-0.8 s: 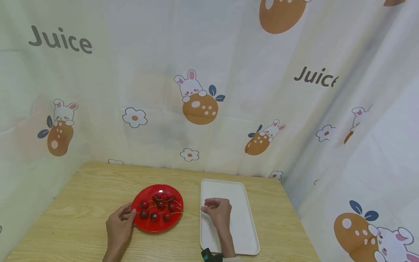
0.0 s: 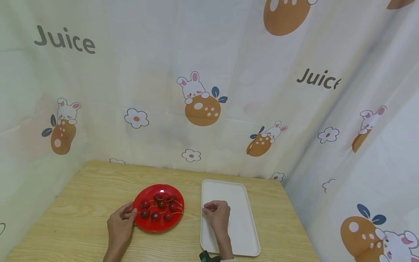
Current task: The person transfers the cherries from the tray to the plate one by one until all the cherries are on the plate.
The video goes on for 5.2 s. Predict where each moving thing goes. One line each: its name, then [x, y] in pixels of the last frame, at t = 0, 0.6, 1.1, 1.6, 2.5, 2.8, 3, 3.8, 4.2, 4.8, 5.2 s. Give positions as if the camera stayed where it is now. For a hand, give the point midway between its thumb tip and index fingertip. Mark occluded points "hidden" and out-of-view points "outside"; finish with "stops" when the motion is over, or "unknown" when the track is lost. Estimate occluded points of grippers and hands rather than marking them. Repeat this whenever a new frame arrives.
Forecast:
dark red cherry with stem: hidden [208, 210] [204, 205] [201, 203] [193, 200] [189, 201] [189, 200] [182, 197] [178, 196] [171, 194] [164, 192]
right hand: [211, 205] [215, 203] [217, 200] [215, 199] [210, 198] [207, 198] [207, 197] [200, 194] [196, 192] [190, 190] [183, 187]

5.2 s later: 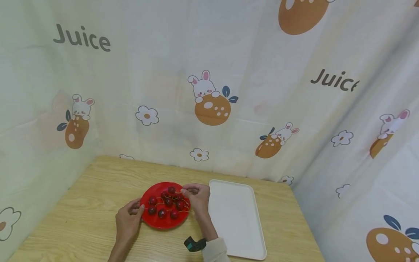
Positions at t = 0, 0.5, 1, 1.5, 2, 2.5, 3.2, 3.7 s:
dark red cherry with stem: [172, 190] [164, 191] [159, 191] stops
right hand: [190, 186] [182, 185] [178, 185] [174, 186] [172, 187] [168, 191] [172, 191] [184, 189]

